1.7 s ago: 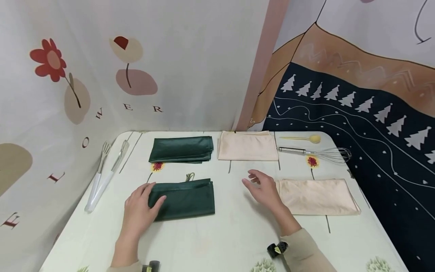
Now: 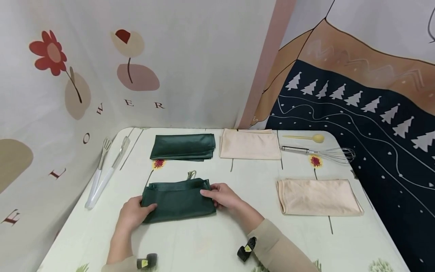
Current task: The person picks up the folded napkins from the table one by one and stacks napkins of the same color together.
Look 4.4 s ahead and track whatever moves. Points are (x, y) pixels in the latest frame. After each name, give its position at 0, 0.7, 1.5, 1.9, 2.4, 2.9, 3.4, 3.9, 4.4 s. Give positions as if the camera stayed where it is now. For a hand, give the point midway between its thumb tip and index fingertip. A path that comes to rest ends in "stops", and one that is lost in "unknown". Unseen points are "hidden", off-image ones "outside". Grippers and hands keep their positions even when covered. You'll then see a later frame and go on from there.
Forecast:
dark green folded napkin: (178, 201) (177, 201) (181, 186) (184, 175) (183, 165) (184, 156) (182, 150) (183, 145) (184, 146)
left hand: (145, 203) (138, 198) (144, 186) (148, 176) (147, 166) (148, 156) (149, 149) (151, 144) (153, 145)
right hand: (196, 192) (199, 206) (203, 190) (210, 181) (210, 170) (207, 161) (205, 152) (203, 148) (204, 145)

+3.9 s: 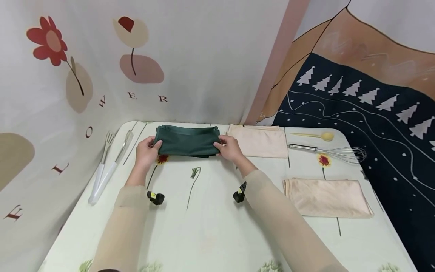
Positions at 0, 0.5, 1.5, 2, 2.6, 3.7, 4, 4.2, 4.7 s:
left hand: (155, 140) (156, 141) (156, 138) (155, 139) (151, 143) (150, 143) (147, 142) (145, 141) (166, 141)
right hand: (209, 145) (209, 141) (208, 141) (208, 142) (210, 145) (210, 147) (211, 146) (213, 145) (220, 145)

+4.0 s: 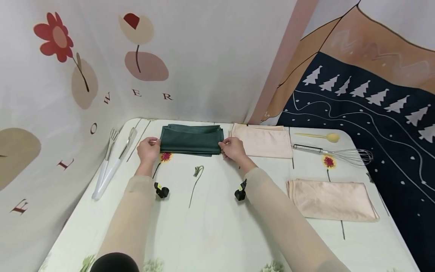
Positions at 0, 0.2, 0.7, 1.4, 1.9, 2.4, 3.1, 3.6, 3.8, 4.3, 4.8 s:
left hand: (151, 140) (149, 139) (170, 139) (191, 157) (202, 164) (213, 171) (242, 178) (257, 182) (262, 181) (274, 183) (279, 185)
right hand: (215, 145) (216, 144) (223, 144) (236, 154) (246, 163) (258, 169) (281, 176) (303, 178) (312, 179) (339, 179) (360, 185)

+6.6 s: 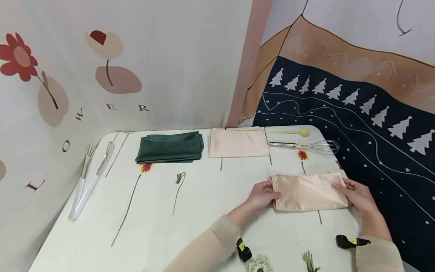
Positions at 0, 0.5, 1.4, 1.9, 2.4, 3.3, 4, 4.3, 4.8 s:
peach folded napkin: (309, 192) (308, 192) (307, 193) (308, 192) (297, 181) (273, 163) (255, 151) (248, 146) (242, 140)
left hand: (275, 192) (273, 189) (271, 188) (269, 184) (261, 174) (239, 159) (222, 149) (217, 143) (210, 138)

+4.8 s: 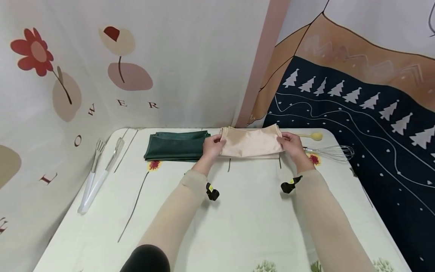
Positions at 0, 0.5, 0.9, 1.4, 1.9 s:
right hand: (272, 136) (269, 137) (272, 143) (273, 147) unknown

